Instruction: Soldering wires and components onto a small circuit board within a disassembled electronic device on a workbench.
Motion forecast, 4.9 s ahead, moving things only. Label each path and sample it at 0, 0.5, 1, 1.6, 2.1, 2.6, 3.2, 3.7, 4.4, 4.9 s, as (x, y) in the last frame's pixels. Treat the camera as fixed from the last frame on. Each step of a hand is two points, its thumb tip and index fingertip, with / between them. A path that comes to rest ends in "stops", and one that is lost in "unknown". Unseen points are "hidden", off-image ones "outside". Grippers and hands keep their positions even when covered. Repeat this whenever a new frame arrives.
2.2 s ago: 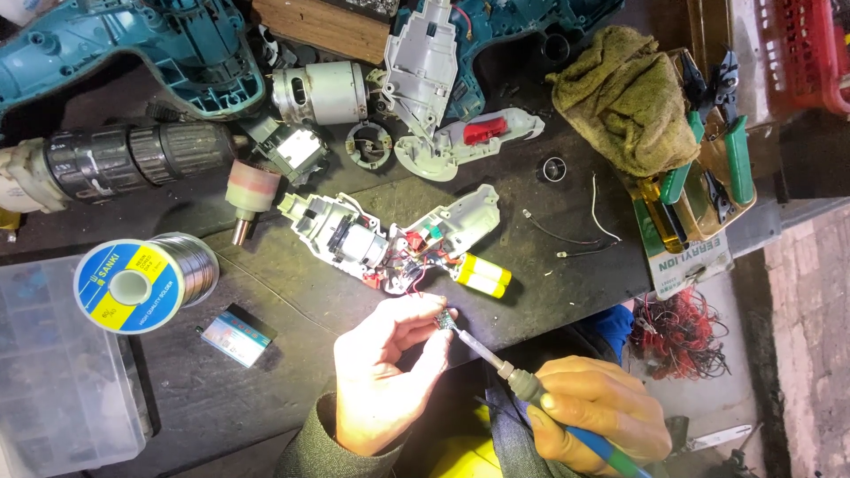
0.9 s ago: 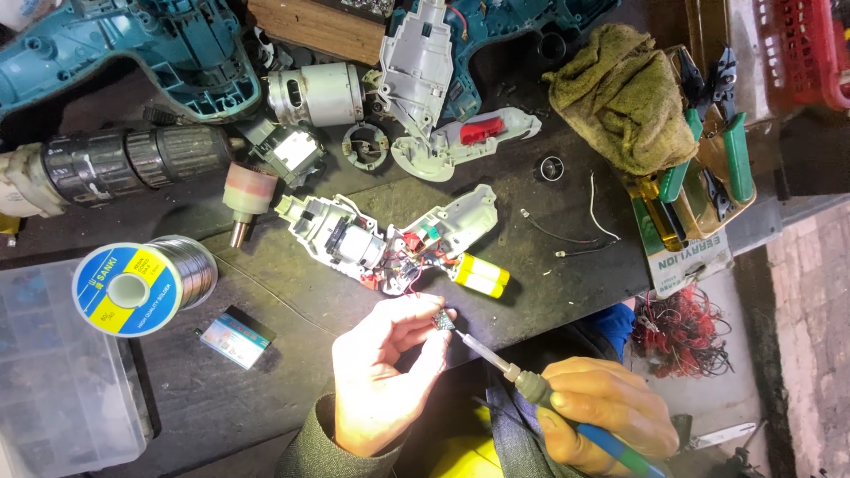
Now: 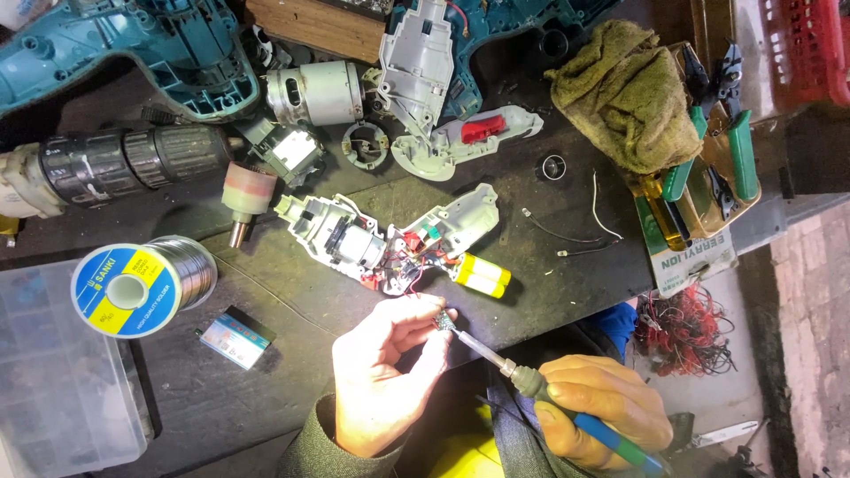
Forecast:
soldering iron with blue handle: (535, 385) (535, 384) (534, 384) (528, 401) (518, 400) (518, 398) (518, 398) (517, 396) (517, 397) (531, 405)
right hand: (536, 404)/(555, 388) (538, 401)/(557, 382) (539, 400)/(556, 382) (523, 417)/(538, 414) (513, 423)/(528, 413) (511, 422)/(529, 411) (512, 423)/(529, 411) (509, 417)/(530, 410) (510, 417)/(531, 408) (528, 419)/(548, 419)

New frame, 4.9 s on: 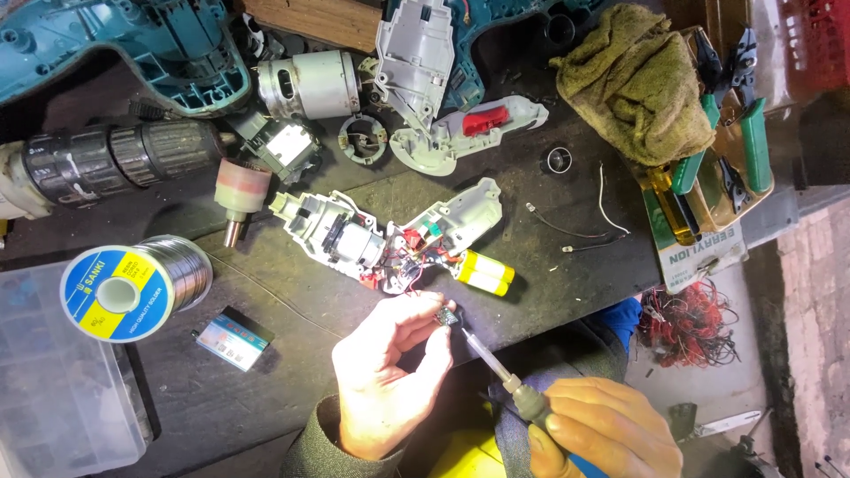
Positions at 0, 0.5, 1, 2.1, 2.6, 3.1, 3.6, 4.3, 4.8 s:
soldering iron with blue handle: (535, 408) (539, 403) (529, 396) (562, 412) (543, 400) (560, 407) (555, 403) (533, 394) (530, 392)
right hand: (532, 423)/(553, 422) (541, 421)/(558, 413) (526, 412)/(546, 401) (568, 424)/(582, 416) (550, 414)/(561, 403) (569, 419)/(584, 412) (567, 414)/(578, 407) (530, 409)/(549, 399) (529, 406)/(548, 398)

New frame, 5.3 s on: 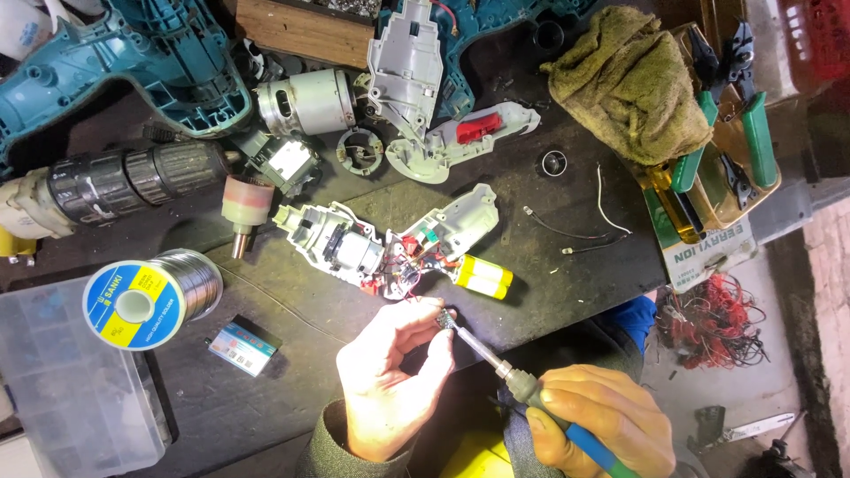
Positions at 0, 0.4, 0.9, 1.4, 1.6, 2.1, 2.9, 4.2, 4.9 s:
soldering iron with blue handle: (529, 390) (548, 401) (532, 392) (523, 396) (523, 396) (524, 394) (549, 407) (543, 433) (528, 433)
small green circuit board: (445, 319) (447, 319) (446, 320) (447, 319) (448, 319) (448, 319) (451, 317) (425, 325) (425, 325)
strand of solder wire: (282, 305) (282, 305) (282, 305) (282, 305) (282, 305) (282, 305) (282, 305) (312, 334) (312, 350)
left hand: (451, 339)/(438, 309) (452, 341)/(436, 308) (454, 339)/(437, 309) (451, 337)/(437, 310) (452, 337)/(438, 309) (452, 337)/(438, 309) (455, 338)/(439, 307) (398, 406)/(382, 381) (378, 421)/(377, 416)
right hand: (527, 405)/(547, 394) (558, 415)/(569, 403) (530, 406)/(549, 395) (518, 412)/(537, 403) (518, 411)/(539, 404) (522, 410)/(543, 402) (551, 421)/(569, 416) (551, 452)/(570, 442) (529, 449)/(551, 442)

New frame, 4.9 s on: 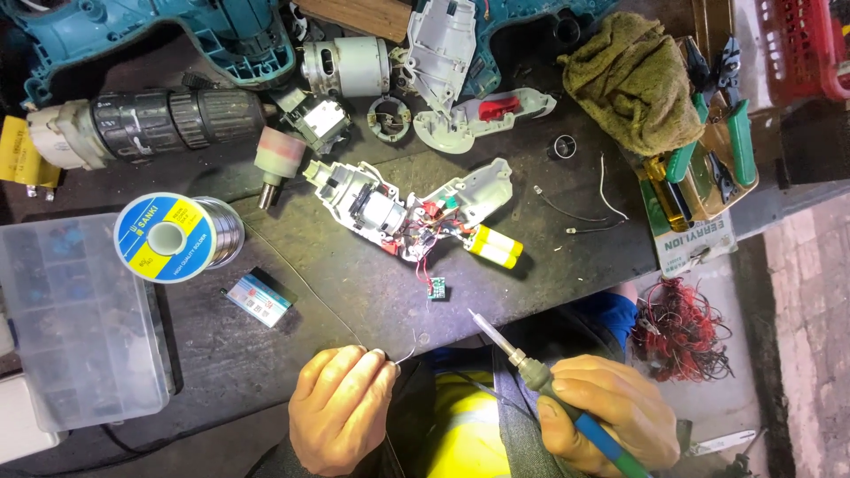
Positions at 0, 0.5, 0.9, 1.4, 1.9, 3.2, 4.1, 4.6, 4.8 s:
soldering iron with blue handle: (539, 378) (558, 350) (495, 45) outside outside (551, 358) (558, 354) (547, 350) (544, 345)
strand of solder wire: (327, 305) (322, 304) (324, 294) (331, 297) (327, 296) (331, 273) (334, 262) (337, 252) (333, 249)
left hand: (392, 372)/(390, 369) (391, 378)/(389, 372) (375, 361)/(380, 374) (384, 361)/(381, 364) (339, 405)/(328, 387) (419, 344)/(408, 316) (435, 322)/(441, 323) (429, 317)/(436, 310) (433, 319)/(435, 311)
right hand: (540, 392)/(560, 386) (568, 379)/(583, 354) (466, 36)/(470, 27) outside outside (567, 372)/(569, 361) (569, 367)/(577, 360) (554, 361)/(563, 355) (554, 354)/(560, 347)

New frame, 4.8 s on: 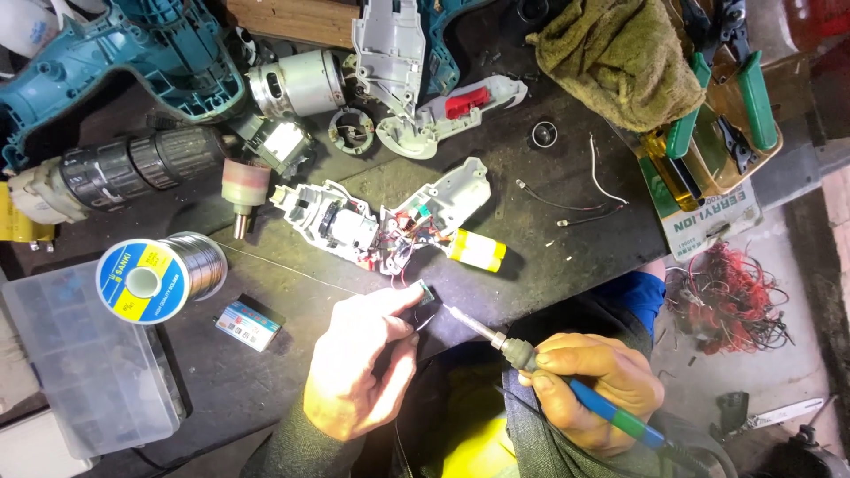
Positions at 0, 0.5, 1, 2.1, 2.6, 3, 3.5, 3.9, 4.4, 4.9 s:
soldering iron with blue handle: (525, 358) (540, 341) (518, 355) (499, 352) (494, 351) (491, 351) (501, 360) (493, 356) (478, 360) (475, 361)
left hand: (408, 337)/(408, 330) (410, 327)/(412, 312) (413, 325)/(414, 321) (411, 325)/(405, 324) (410, 323)/(404, 325) (409, 325)/(404, 327) (408, 323)/(401, 331) (409, 318)/(404, 324) stops
right hand: (535, 368)/(541, 361) (551, 352)/(559, 343) (523, 365)/(537, 361) (506, 362)/(520, 353) (499, 363)/(513, 352) (498, 364)/(506, 353) (511, 370)/(520, 360) (502, 371)/(514, 358) (482, 372)/(492, 364) (479, 371)/(488, 370)

